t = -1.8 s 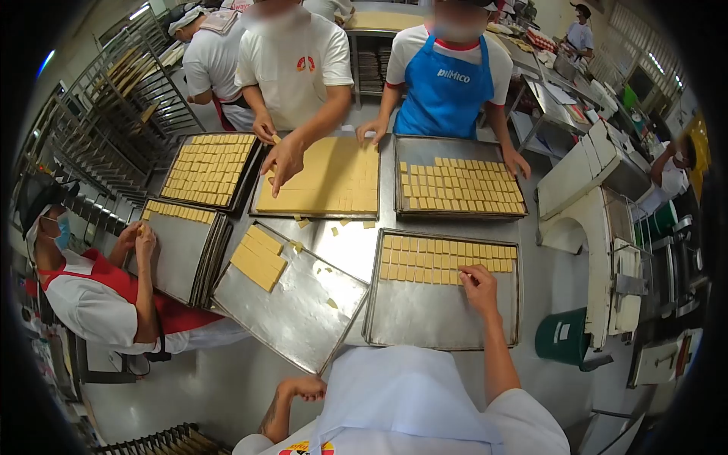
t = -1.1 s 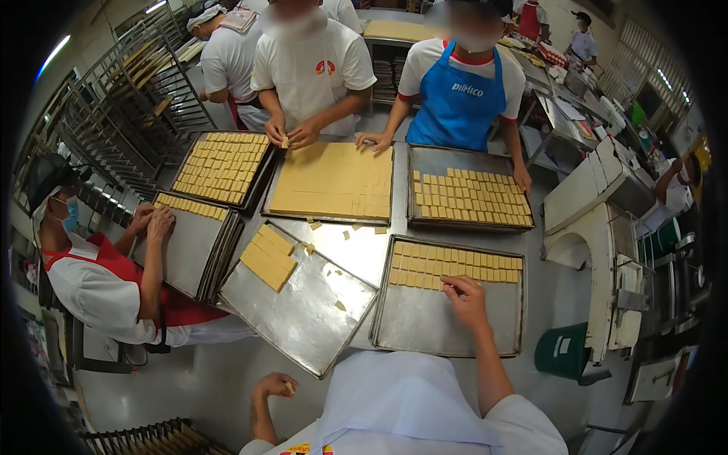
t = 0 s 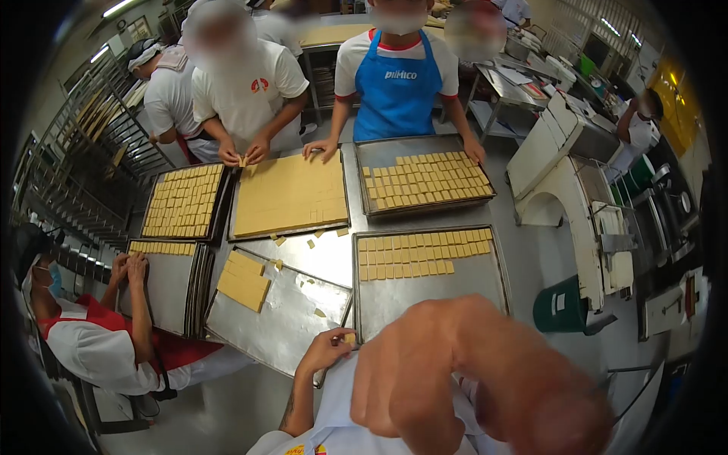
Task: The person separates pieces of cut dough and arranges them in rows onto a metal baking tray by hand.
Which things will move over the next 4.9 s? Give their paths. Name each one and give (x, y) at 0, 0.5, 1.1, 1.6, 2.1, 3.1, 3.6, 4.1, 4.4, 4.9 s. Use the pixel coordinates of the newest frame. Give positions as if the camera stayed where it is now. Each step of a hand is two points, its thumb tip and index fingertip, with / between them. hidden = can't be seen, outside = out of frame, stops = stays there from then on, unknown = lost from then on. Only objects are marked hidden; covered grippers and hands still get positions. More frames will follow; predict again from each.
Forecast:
small rectangular dough piece: (350, 338) (353, 339) (370, 326) (374, 326) (383, 318) (471, 266) (459, 265) stops
left hand: (353, 346)/(355, 332) (356, 347)/(358, 334) (369, 337)/(370, 320) (375, 336)/(370, 318) (367, 326)/(368, 320) (361, 319)/(365, 317) (360, 320)/(365, 318) (363, 320)/(367, 317) (363, 320)/(367, 318) (377, 325)/(375, 302)
right hand: (514, 430)/(452, 437) (599, 327)/(619, 318) (373, 331)/(367, 310) (378, 330)/(369, 313) (379, 323)/(377, 318) (473, 264)/(474, 259) (462, 268)/(462, 259) (456, 272)/(455, 262) stops

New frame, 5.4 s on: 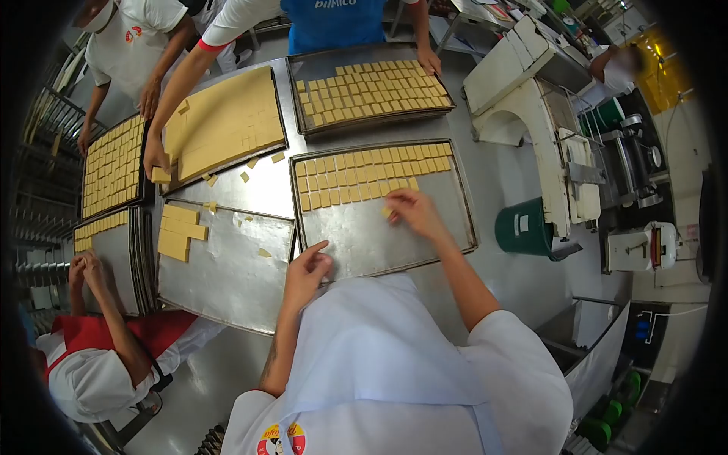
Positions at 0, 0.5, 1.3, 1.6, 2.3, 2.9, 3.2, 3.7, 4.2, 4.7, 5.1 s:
small rectangular dough piece: (388, 212) (425, 182) (421, 185) stops
strip of cut dough pieces: (198, 232) (198, 232) (198, 232) (198, 232) (198, 232) (198, 232) (198, 232) (198, 232) (191, 230) (194, 229) (219, 241)
left hand: (329, 261)/(326, 244) (303, 258)/(303, 248) (308, 258)/(309, 247) (310, 259)/(309, 248) (307, 259)/(309, 249) (308, 261)/(308, 249) (245, 249)/(241, 241) (201, 219)/(174, 229) (196, 224)/(184, 227) (206, 234)/(196, 229) (222, 243)/(209, 235)
right hand: (390, 204)/(386, 198) (425, 182)/(424, 175) (417, 191)/(414, 180) (415, 193)/(412, 179) (427, 189)/(425, 179) (425, 187)/(419, 178) (420, 190)/(415, 174) (402, 200)/(398, 184) (406, 208)/(402, 197) (403, 209)/(401, 199) (370, 210)/(364, 201)

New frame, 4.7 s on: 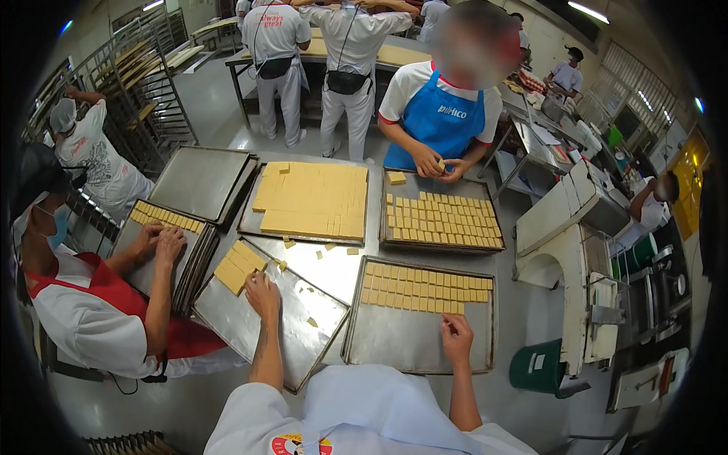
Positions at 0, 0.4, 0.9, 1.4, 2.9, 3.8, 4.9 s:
strip of cut dough pieces: (258, 274) (277, 295) (370, 330) (375, 330) (373, 322) (362, 321) (373, 322)
left hand: (268, 284)/(261, 275) (281, 297)/(272, 286) (372, 339)/(375, 313) (380, 335)/(376, 327) (371, 321)/(370, 317) (371, 322)/(369, 316) (381, 321)/(377, 315)
right hand: (444, 324)/(445, 316) (420, 318)/(418, 310) (372, 322)/(365, 312) (385, 320)/(379, 307) (380, 320)/(376, 313) (374, 319)/(369, 317) unknown

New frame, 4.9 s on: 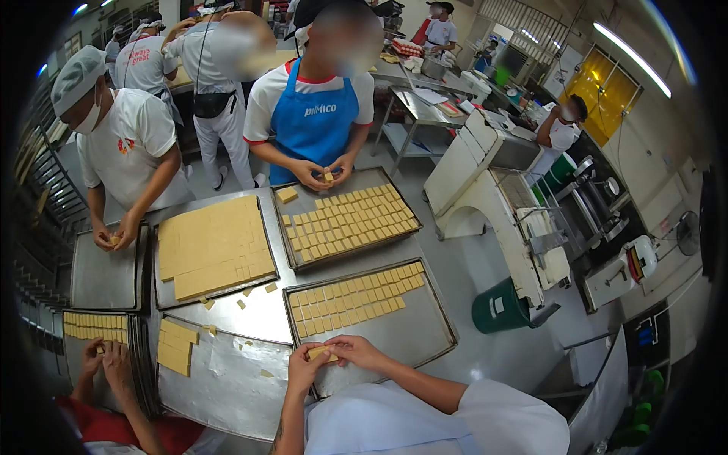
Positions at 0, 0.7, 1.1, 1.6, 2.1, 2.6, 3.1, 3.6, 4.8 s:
strip of cut dough pieces: (322, 353) (325, 358) (322, 361) (322, 362) (344, 358) (393, 339) (409, 330) (407, 333) (398, 339)
left hand: (328, 352)/(322, 347) (333, 358)/(326, 352) (333, 364)/(325, 355) (327, 355)/(326, 354) (346, 349)/(343, 349) (406, 340)/(394, 332) (422, 330)/(410, 323) (419, 332)/(407, 327) (407, 337)/(399, 331)

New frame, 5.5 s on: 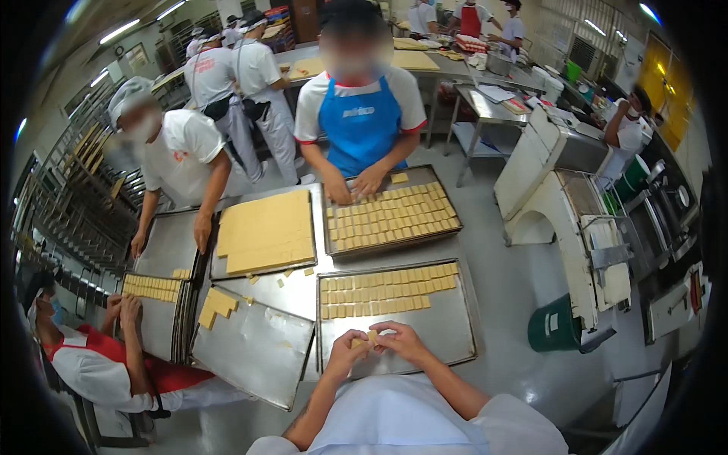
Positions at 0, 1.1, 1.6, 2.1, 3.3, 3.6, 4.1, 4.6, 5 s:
strip of cut dough pieces: (364, 339) (330, 348) (332, 349) (337, 347) (332, 346) (333, 347) (171, 427) hidden hidden
left hand: (371, 343)/(366, 339) (337, 350)/(334, 345) (340, 352)/(336, 348) (345, 350)/(341, 343) (341, 351)/(337, 340) (343, 351)/(339, 336) (165, 413)/(164, 394) unknown
right hand: (376, 338)/(371, 329) (340, 349)/(338, 341) (342, 350)/(340, 343) (347, 348)/(344, 339) (343, 346)/(340, 338) (345, 346)/(342, 339) (326, 409)/(316, 327) outside outside

